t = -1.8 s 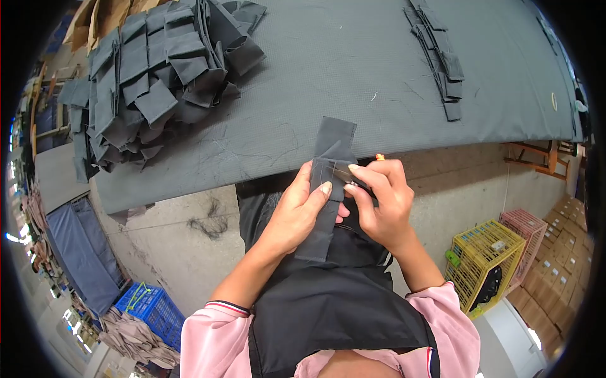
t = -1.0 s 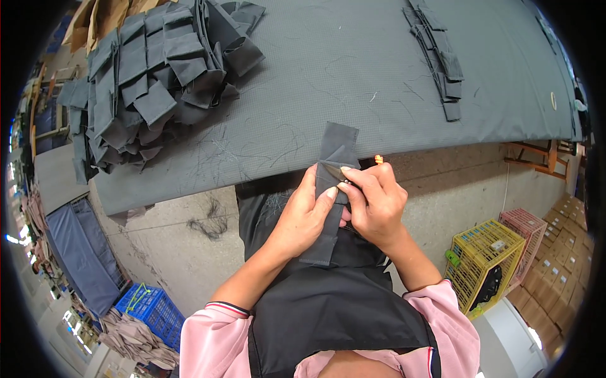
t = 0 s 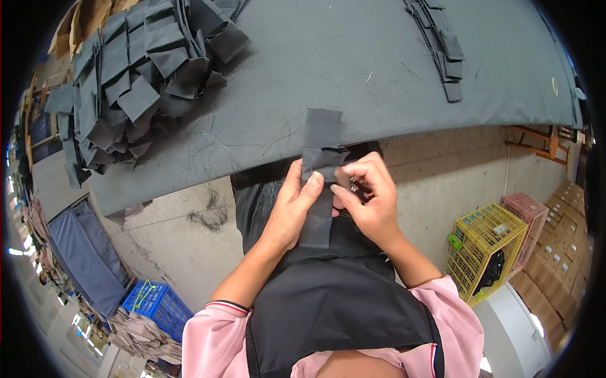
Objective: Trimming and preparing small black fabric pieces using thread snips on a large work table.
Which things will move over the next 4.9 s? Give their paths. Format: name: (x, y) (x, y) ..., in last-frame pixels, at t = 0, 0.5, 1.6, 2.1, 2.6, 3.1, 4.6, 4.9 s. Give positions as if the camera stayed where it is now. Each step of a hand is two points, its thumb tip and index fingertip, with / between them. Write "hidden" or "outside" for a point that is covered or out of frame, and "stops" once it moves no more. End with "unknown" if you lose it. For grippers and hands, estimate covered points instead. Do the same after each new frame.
black thread snips with orange clip: (352, 183) (354, 185) (340, 185) (345, 185) (346, 187) (376, 167) (342, 159) (345, 162)
dark grey looped fabric strip: (320, 178) (316, 171) (319, 180) (320, 180) (312, 168) (311, 168) (326, 176) (326, 174)
left hand: (320, 169)/(322, 159) (320, 171)/(317, 149) (326, 182)/(324, 158) (327, 185)/(322, 158) (311, 169)/(312, 149) (313, 172)/(315, 150) (327, 185)/(313, 149) (327, 185)/(313, 149)
right hand: (334, 192)/(341, 175) (356, 193)/(362, 179) (344, 193)/(342, 177) (346, 191)/(348, 179) (345, 193)/(348, 179) (366, 171)/(374, 154) (343, 167)/(345, 148) (341, 167)/(345, 151)

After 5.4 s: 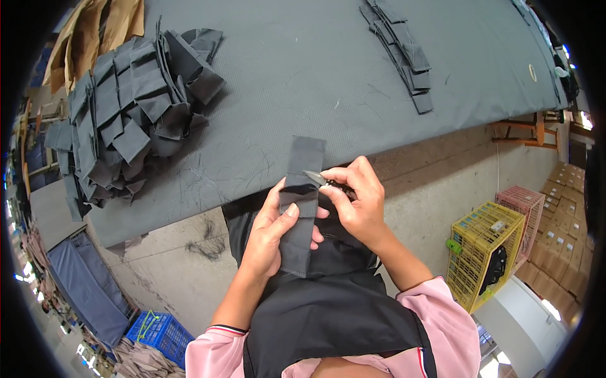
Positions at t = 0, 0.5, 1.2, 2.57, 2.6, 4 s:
black thread snips with orange clip: (331, 184) (335, 221) (316, 225) (316, 256) (309, 265) (322, 218)
dark grey looped fabric strip: (300, 204) (265, 159) (263, 160) (261, 164) (260, 167) (269, 168)
left hand: (297, 204)/(299, 178) (259, 152)/(263, 140) (250, 149)/(259, 140) (253, 148)/(262, 137) (248, 147)/(257, 137) (262, 154)/(268, 141)
right hand: (326, 186)/(328, 175) (329, 227)/(334, 211) (316, 231)/(318, 218) (313, 234)/(304, 228) (313, 245)/(304, 243) (321, 221)/(317, 205)

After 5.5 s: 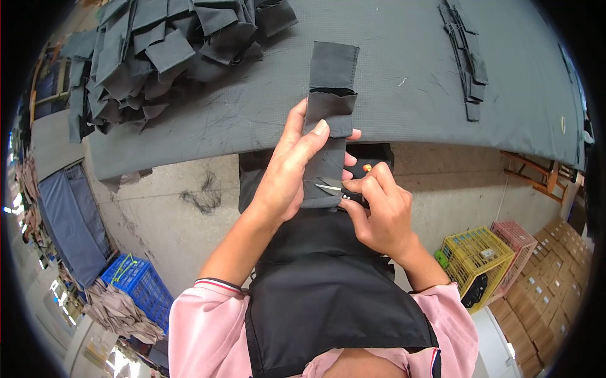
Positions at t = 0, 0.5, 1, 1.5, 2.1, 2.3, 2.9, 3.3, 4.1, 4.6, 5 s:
black thread snips with orange clip: (345, 193) (339, 200) (373, 187) (384, 119) (378, 185) (378, 175) (367, 176) (365, 174) (384, 175) (370, 147) (376, 157)
dark grey looped fabric strip: (330, 126) (333, 135) (342, 156) (343, 175) (325, 175) (329, 175) (337, 181) (337, 180) (336, 128) (319, 137) (325, 135)
left hand: (323, 120)/(325, 99) (322, 136)/(338, 116) (333, 143)/(334, 120) (355, 198)/(339, 166) (344, 186)/(324, 157) (345, 192)/(320, 165) (348, 206)/(333, 172) (349, 217)/(333, 170) (314, 108)/(310, 112) (323, 148)/(318, 150) (330, 145)/(327, 141)
right hand: (344, 202)/(354, 189) (347, 207)/(344, 196) (357, 183)/(356, 150) (366, 117)/(362, 125) (369, 188)/(380, 169) (368, 179)/(379, 161) (362, 183)/(372, 169) (358, 180)/(368, 166) (359, 181)/(357, 162) (356, 147)/(358, 128) (367, 161)/(379, 143)

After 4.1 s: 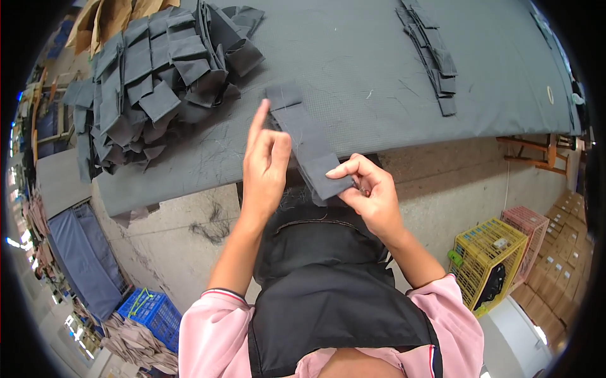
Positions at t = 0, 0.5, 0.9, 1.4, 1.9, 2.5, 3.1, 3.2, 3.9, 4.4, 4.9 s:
black thread snips with orange clip: (361, 185) (344, 161) (350, 170) (342, 169) (346, 173) (345, 170) (333, 130) (349, 141) (345, 183) (342, 179) (349, 184)
dark grey looped fabric strip: (311, 149) (298, 159) (302, 156) (305, 160) (307, 160) stops
left hand: (288, 135)/(288, 138) (303, 169)/(299, 171) (308, 166)/(305, 162) (307, 169)/(307, 168) (314, 170)/(311, 169) (321, 172)/(315, 173) (311, 158)/(317, 161) (307, 152)/(312, 157) (299, 150)/(306, 154) (300, 150)/(309, 151) (303, 149)/(304, 158)
right hand: (339, 194)/(333, 177) (330, 164)/(331, 146) (344, 175)/(351, 157) (340, 175)/(344, 158) (340, 176)/(345, 159) (340, 174)/(346, 156) (320, 133)/(321, 143) (330, 141)/(331, 139) (336, 188)/(338, 171) (345, 187)/(339, 178) (339, 189)/(343, 173)

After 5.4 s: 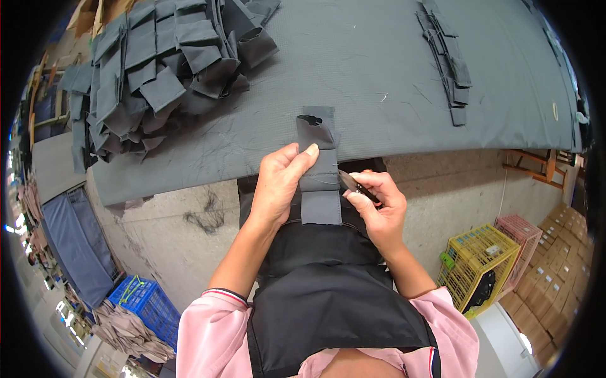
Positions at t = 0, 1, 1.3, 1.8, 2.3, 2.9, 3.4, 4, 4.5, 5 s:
black thread snips with orange clip: (359, 189) (341, 194) (358, 194) (356, 192) (458, 137) (453, 60) (391, 135) (367, 122) (378, 146) (367, 169)
dark grey looped fabric strip: (319, 165) (329, 171) (330, 171) (321, 170) (158, 147) (149, 64) stops
dark grey looped fabric strip: (454, 62) (454, 62) (454, 62) (454, 62) (454, 62) (442, 39) (361, 92) (350, 111) (342, 173) (326, 184)
left hand: (313, 144)/(311, 161) (322, 155)/(312, 175) (322, 156)/(313, 176) (315, 156)/(303, 177) (158, 115)/(178, 121) (327, 81)/(326, 51) (384, 107)/(352, 73) (349, 140)/(348, 106) (336, 136)/(347, 145) (324, 130)/(319, 162)
right hand: (348, 191)/(353, 178) (340, 201)/(348, 190) (350, 197)/(363, 183) (348, 195)/(361, 179) (446, 119)/(438, 111) (453, 64)/(464, 64) (377, 138)/(376, 124) (360, 129)/(373, 102) (365, 171)/(358, 156) (367, 179)/(371, 154)

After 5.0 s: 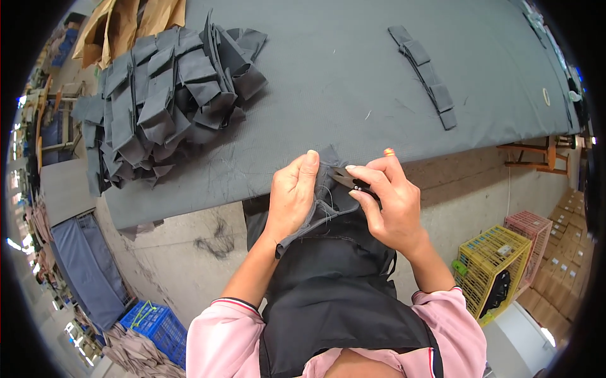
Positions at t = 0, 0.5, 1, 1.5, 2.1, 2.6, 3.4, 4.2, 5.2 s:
black thread snips with orange clip: (354, 182) (352, 190) (342, 195) (350, 198) (342, 206) (329, 206) (356, 194) (338, 200) (340, 198)
dark grey looped fabric strip: (320, 200) (320, 206) (319, 207) (319, 208) (307, 220) (306, 220) (324, 163) stops
left hand: (313, 152)/(312, 181) (314, 157)/(311, 185) (313, 159)/(305, 186) (313, 162)/(303, 188) (309, 166)/(304, 196) (314, 168)/(320, 196) (324, 203)/(307, 171) (324, 203)/(304, 168) (327, 198)/(308, 168)
right hand: (357, 192)/(356, 169) (347, 197)/(348, 175) (348, 205)/(344, 183) (354, 202)/(354, 184) (353, 210)/(349, 195) (349, 211)/(340, 198) (349, 202)/(352, 179) (351, 209)/(349, 195) (352, 208)/(352, 196)

